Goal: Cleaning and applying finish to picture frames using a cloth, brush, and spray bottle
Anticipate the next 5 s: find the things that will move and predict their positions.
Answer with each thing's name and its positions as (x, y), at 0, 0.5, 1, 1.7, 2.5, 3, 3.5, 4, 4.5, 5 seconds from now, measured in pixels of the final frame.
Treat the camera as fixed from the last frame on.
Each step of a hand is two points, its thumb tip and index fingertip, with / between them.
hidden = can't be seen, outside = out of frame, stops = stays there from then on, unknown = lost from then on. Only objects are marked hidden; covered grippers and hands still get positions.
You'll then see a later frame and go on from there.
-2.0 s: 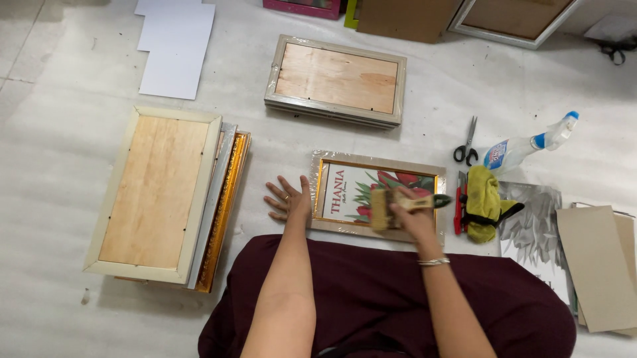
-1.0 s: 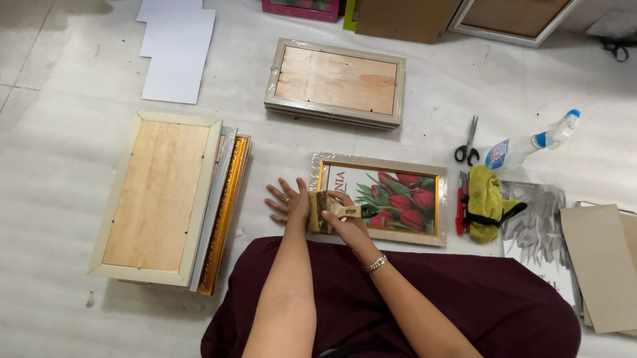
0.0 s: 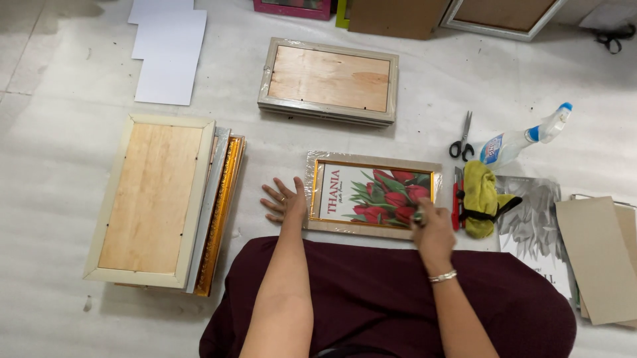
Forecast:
wide wooden paintbrush with green handle tip: (419, 214) (330, 213) (434, 205) (427, 206) (370, 216) (339, 211) (464, 200) (338, 195) (386, 189) (407, 187)
right hand: (414, 225)/(420, 201) (314, 217)/(318, 195) (425, 210)/(428, 192) (415, 198)/(422, 182) (368, 229)/(365, 205) (328, 214)/(329, 197) (451, 206)/(452, 194) (327, 197)/(324, 182) (375, 192)/(373, 180) (400, 194)/(402, 179)

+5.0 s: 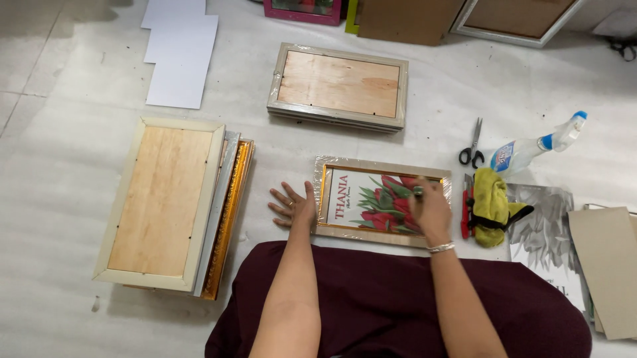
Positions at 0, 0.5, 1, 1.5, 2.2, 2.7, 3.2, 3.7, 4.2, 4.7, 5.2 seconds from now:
wide wooden paintbrush with green handle tip: (418, 193) (330, 169) (422, 176) (455, 208) (455, 171) (444, 171) (380, 222) (459, 163) (404, 182) (369, 214) (395, 152)
left hand: (306, 180)/(282, 185) (303, 179)/(281, 185) (305, 180)/(280, 185) (306, 181)/(278, 185) (306, 181)/(277, 185) (313, 183)/(276, 183) (314, 188)/(276, 182) stops
right hand: (411, 200)/(413, 185) (319, 170)/(317, 155) (412, 173)/(419, 161) (452, 212)/(447, 199) (442, 176)/(449, 170) (439, 177)/(446, 174) (383, 217)/(379, 218) (443, 164)/(453, 160) (403, 188)/(408, 191) (372, 215)/(373, 204) (384, 160)/(391, 156)

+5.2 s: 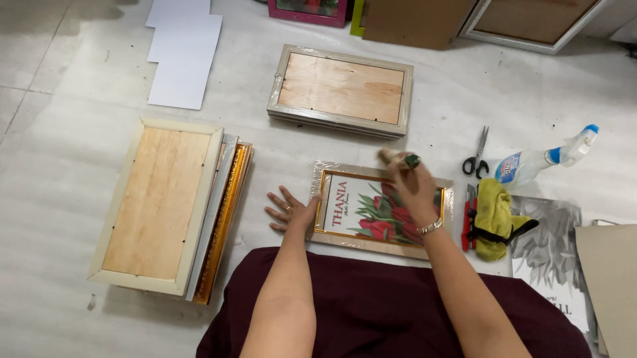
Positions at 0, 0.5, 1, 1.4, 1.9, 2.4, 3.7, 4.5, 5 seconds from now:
wide wooden paintbrush with green handle tip: (398, 161) (380, 166) (343, 216) (370, 165) (362, 166) (336, 213) (364, 146) (360, 148) (393, 158)
left hand: (317, 195)/(280, 189) (312, 189)/(279, 189) (305, 187)/(279, 190) stops
right hand: (387, 169)/(394, 165) (371, 172)/(377, 167) (344, 215)/(346, 209) (361, 170)/(368, 161) (354, 171)/(363, 169) (336, 211)/(339, 209) (356, 148)/(365, 145) (351, 151)/(357, 147) (386, 163)/(393, 159)

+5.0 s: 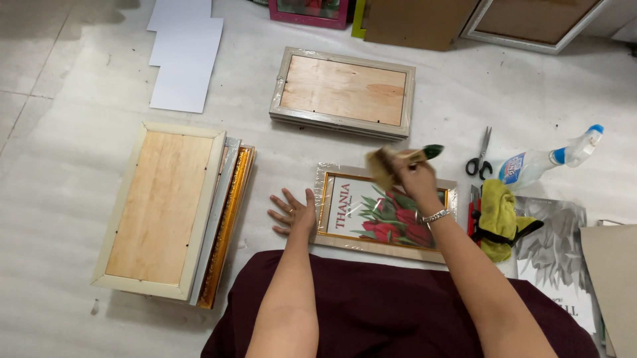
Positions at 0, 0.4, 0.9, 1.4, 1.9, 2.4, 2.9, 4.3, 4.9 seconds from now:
wide wooden paintbrush with green handle tip: (400, 161) (380, 221) (431, 182) (472, 173) (454, 204) (437, 238) (489, 184) (445, 222) (405, 210)
right hand: (394, 166)/(400, 162) (378, 221)/(375, 211) (421, 183)/(433, 180) (456, 173)/(464, 168) (453, 207)/(457, 208) (440, 241)/(436, 229) (477, 185)/(488, 183) (456, 224)/(456, 217) (396, 210)/(408, 216)

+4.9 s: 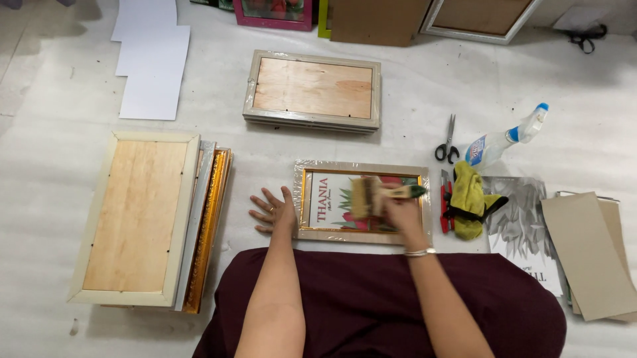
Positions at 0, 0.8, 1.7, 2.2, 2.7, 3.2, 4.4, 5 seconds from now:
wide wooden paintbrush with green handle tip: (381, 196) (329, 184) (313, 173) (418, 174) (445, 176) (318, 178) (328, 194) (414, 189)
right hand: (372, 196)/(384, 201) (320, 184)/(331, 184) (310, 174)/(313, 163) (416, 176)/(421, 167) (441, 175)/(447, 169) (314, 178)/(320, 167) (327, 193)/(332, 181) (404, 184)/(410, 181)

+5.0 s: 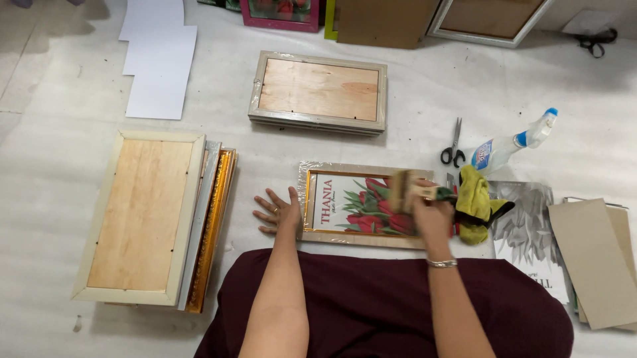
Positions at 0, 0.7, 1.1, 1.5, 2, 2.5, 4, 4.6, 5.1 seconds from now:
wide wooden paintbrush with green handle tip: (418, 192) (402, 198) (410, 200) (332, 214) (459, 201) (329, 223) (451, 159) (423, 178) (379, 214)
right hand: (408, 187)/(414, 184) (395, 201)/(405, 198) (396, 200)/(410, 200) (329, 215)/(333, 203) (443, 204)/(451, 204) (329, 224)/(332, 212) (444, 161)/(450, 155) (427, 177)/(428, 170) (386, 205)/(384, 198)

